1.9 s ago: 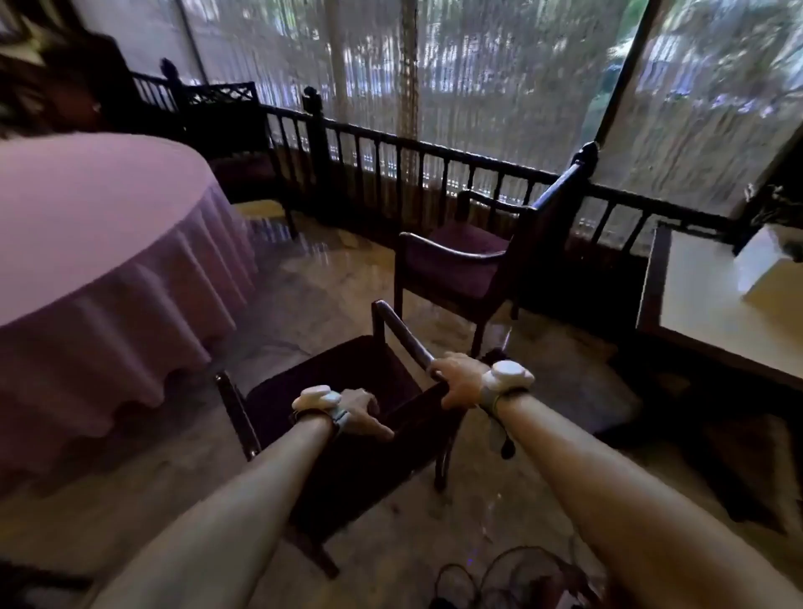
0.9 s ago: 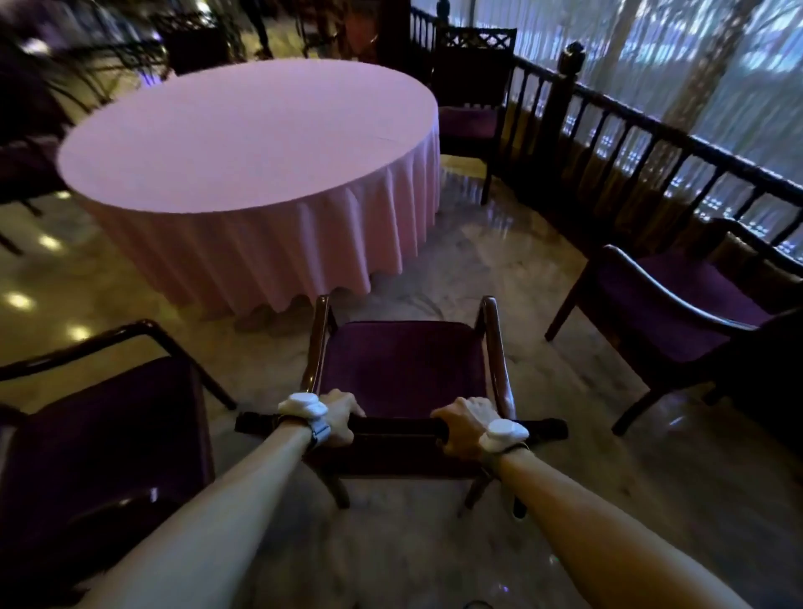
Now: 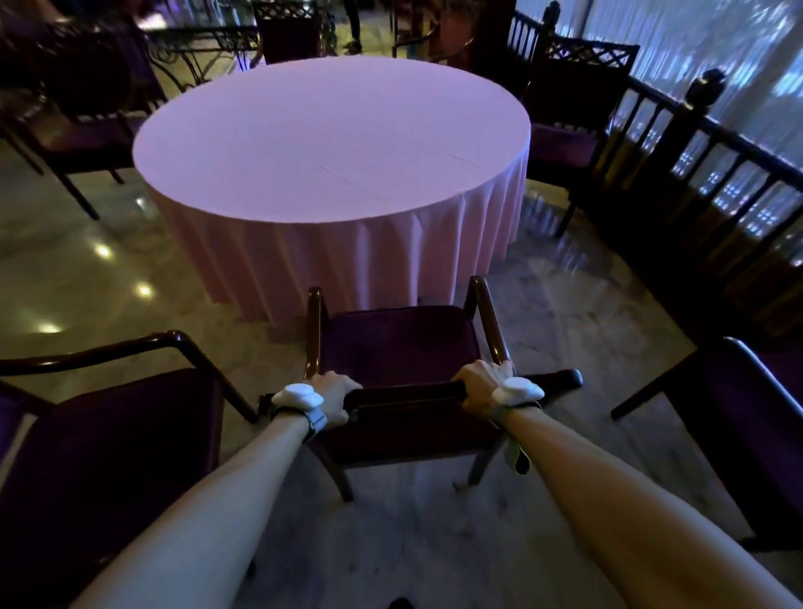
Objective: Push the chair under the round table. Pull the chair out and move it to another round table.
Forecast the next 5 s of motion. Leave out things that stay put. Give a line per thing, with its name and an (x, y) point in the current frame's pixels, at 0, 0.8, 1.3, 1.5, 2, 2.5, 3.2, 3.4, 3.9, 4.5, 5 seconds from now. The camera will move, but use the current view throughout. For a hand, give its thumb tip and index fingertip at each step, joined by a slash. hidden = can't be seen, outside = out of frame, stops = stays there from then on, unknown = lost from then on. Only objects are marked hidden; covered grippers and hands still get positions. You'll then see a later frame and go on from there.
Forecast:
wooden armchair with purple cushions: (404, 383) (401, 258) (389, 224) (379, 213) (373, 219) (388, 218) (375, 213) (370, 215) (366, 217) (361, 230) (361, 230)
left hand: (343, 414)/(357, 412) (352, 303)/(358, 299) (340, 266)/(349, 262) (334, 252)/(346, 250) (337, 258)/(341, 256) (366, 254)/(374, 250) (329, 247)/(340, 249) (332, 247)/(340, 250) (329, 253)/(332, 252) (223, 252)/(213, 243) outside
right hand: (459, 399)/(451, 394) (431, 288)/(434, 289) (415, 252)/(418, 255) (407, 240)/(411, 244) (411, 244)/(416, 243) (436, 236)/(438, 236) (406, 242)/(409, 241) (405, 243)/(409, 243) (405, 243)/(408, 242) (260, 235)/(250, 233) outside

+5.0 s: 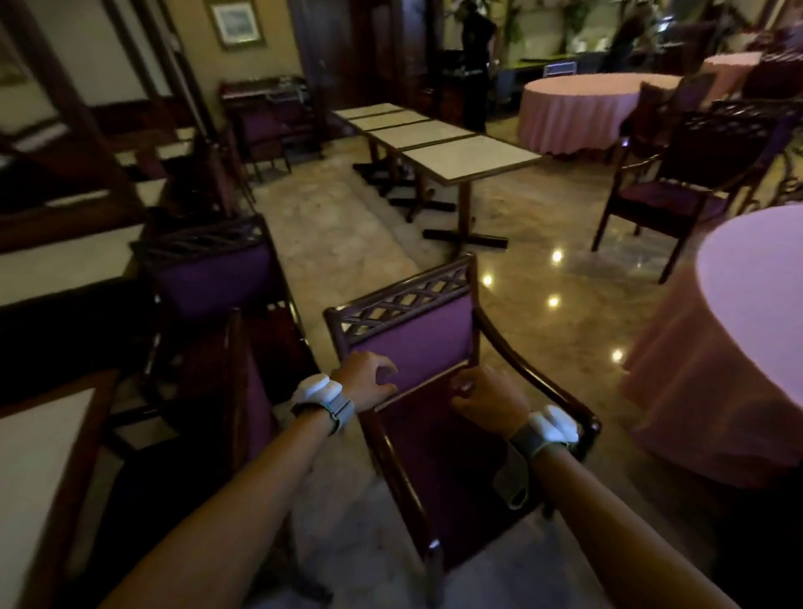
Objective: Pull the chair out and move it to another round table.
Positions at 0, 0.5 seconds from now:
left hand: (397, 388)/(394, 375) (328, 317)/(332, 313)
right hand: (453, 403)/(447, 391) (362, 330)/(376, 315)

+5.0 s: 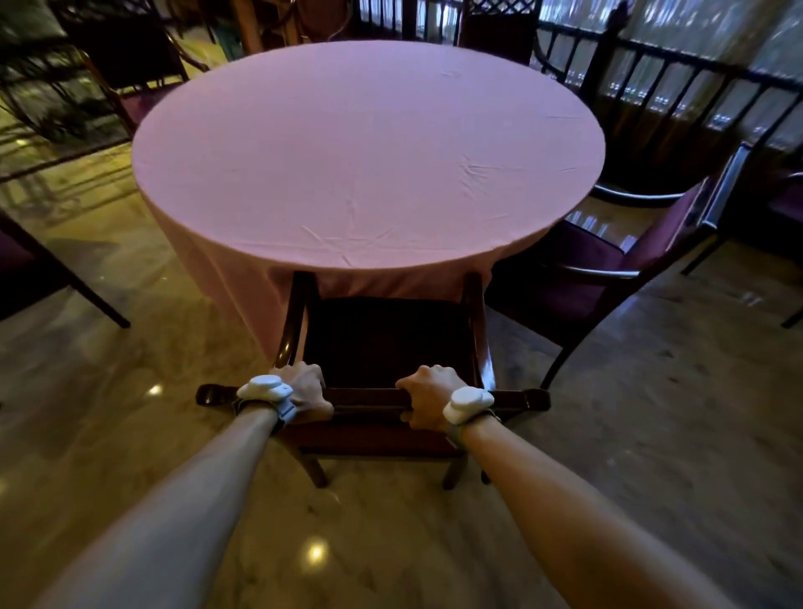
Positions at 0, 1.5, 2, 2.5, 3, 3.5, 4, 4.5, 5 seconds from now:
wooden armchair with purple cushions: (383, 383) (343, 332) (345, 310) (338, 300) (344, 291) (336, 291) (329, 291) stops
left hand: (331, 408)/(321, 393) (308, 357)/(301, 344) (306, 319)/(301, 310) (308, 304)/(302, 295) (306, 293)/(303, 287) (302, 288)/(302, 278) (291, 285)/(291, 277) (295, 289)/(290, 286) (291, 290)/(287, 287)
right hand: (403, 408)/(400, 391) (375, 353)/(406, 344) (370, 318)/(397, 310) (372, 305)/(397, 299) (369, 295)/(393, 290) (363, 295)/(388, 291) (352, 297)/(378, 291) stops

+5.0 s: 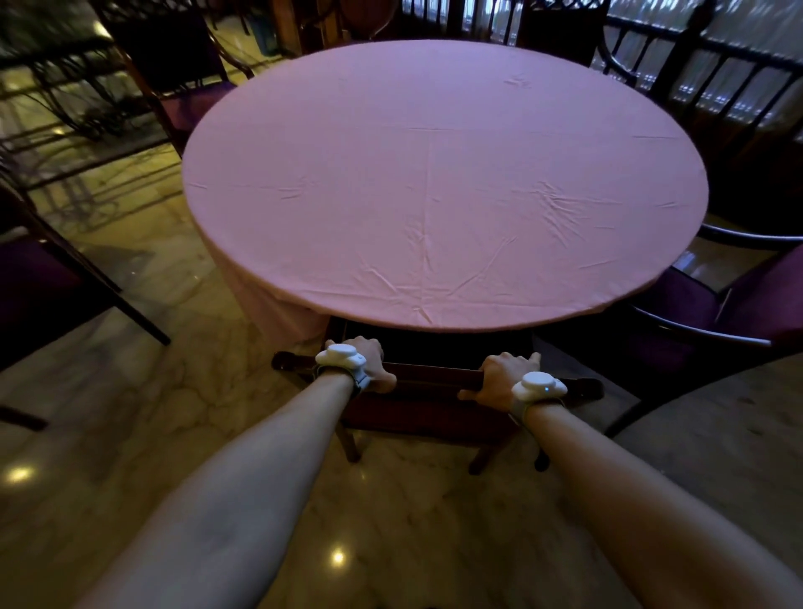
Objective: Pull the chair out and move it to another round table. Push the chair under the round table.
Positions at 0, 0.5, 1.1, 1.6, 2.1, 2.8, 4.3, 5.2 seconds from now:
wooden armchair with purple cushions: (427, 383) (369, 383) stops
wooden armchair with purple cushions: (40, 283) (40, 283) (40, 283) (40, 283) (40, 283) (40, 283) (40, 283) outside
left hand: (387, 384)/(379, 375) (309, 361)/(309, 333) outside outside outside outside outside outside
right hand: (460, 392)/(484, 386) (374, 338)/(366, 327) outside outside outside outside outside outside

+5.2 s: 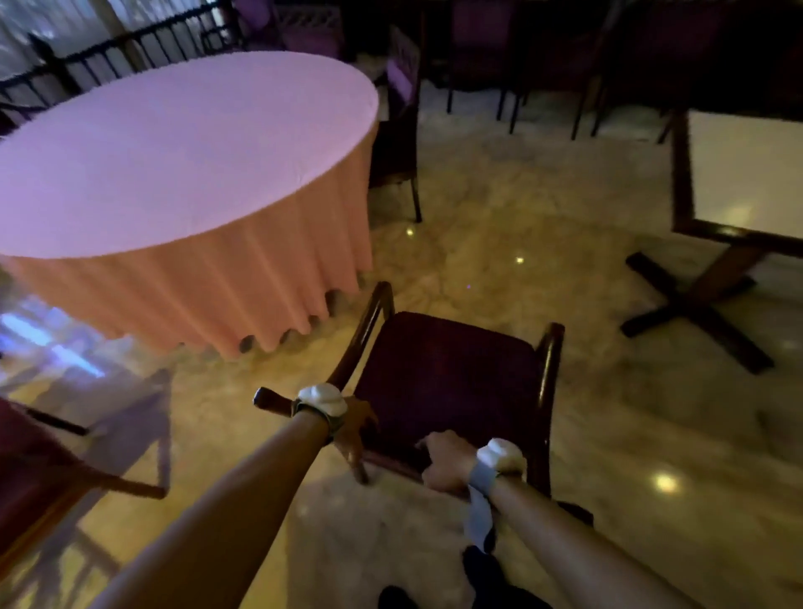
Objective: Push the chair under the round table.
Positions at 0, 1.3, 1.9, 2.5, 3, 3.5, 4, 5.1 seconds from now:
wooden armchair with purple cushions: (439, 408) (374, 363) (347, 301) (328, 255) (319, 227) (328, 205) (336, 198) (345, 187)
left hand: (359, 467)/(371, 435) (325, 388)/(340, 378) (320, 309)/(331, 289) (308, 248)/(316, 230) (300, 212)/(304, 198) (314, 190)/(315, 177) (323, 190)/(309, 190) (340, 188)/(327, 191)
right hand: (426, 477)/(418, 449) (398, 374)/(391, 370) (375, 285)/(360, 278) (352, 229)/(343, 226) (341, 193)/(336, 196) (349, 170)/(339, 171) (361, 169)/(359, 166) (381, 157)/(380, 159)

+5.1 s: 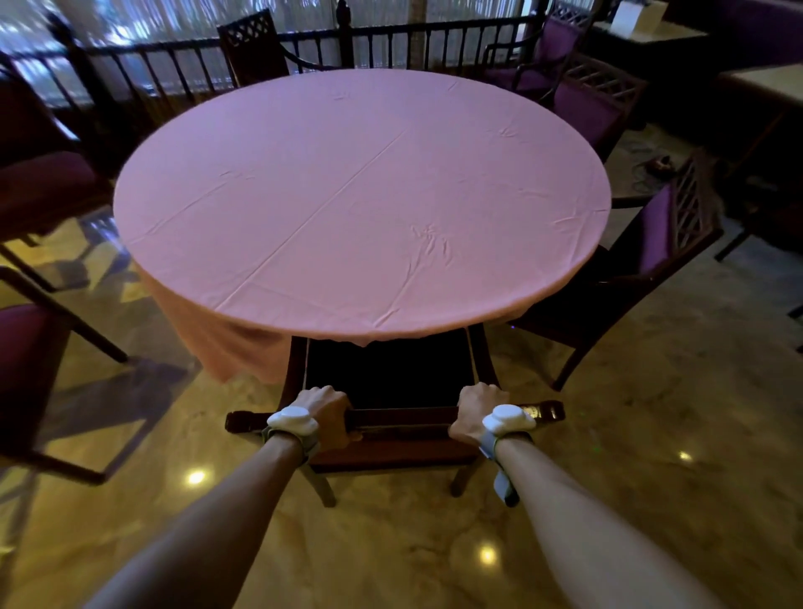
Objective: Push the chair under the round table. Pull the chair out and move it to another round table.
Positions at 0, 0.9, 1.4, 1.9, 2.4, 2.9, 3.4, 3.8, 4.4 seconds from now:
wooden armchair with purple cushions: (389, 412) (415, 402) (406, 405) (394, 419) (342, 468) (342, 468) hidden hidden hidden
left hand: (359, 434)/(348, 414) (382, 423)/(364, 408) (375, 423)/(359, 396) (362, 423)/(353, 383) (173, 401)/(157, 348) outside outside outside outside
right hand: (465, 428)/(467, 423) (485, 410)/(488, 407) (475, 416)/(472, 407) (454, 422)/(442, 394) (229, 376)/(214, 354) outside outside outside outside

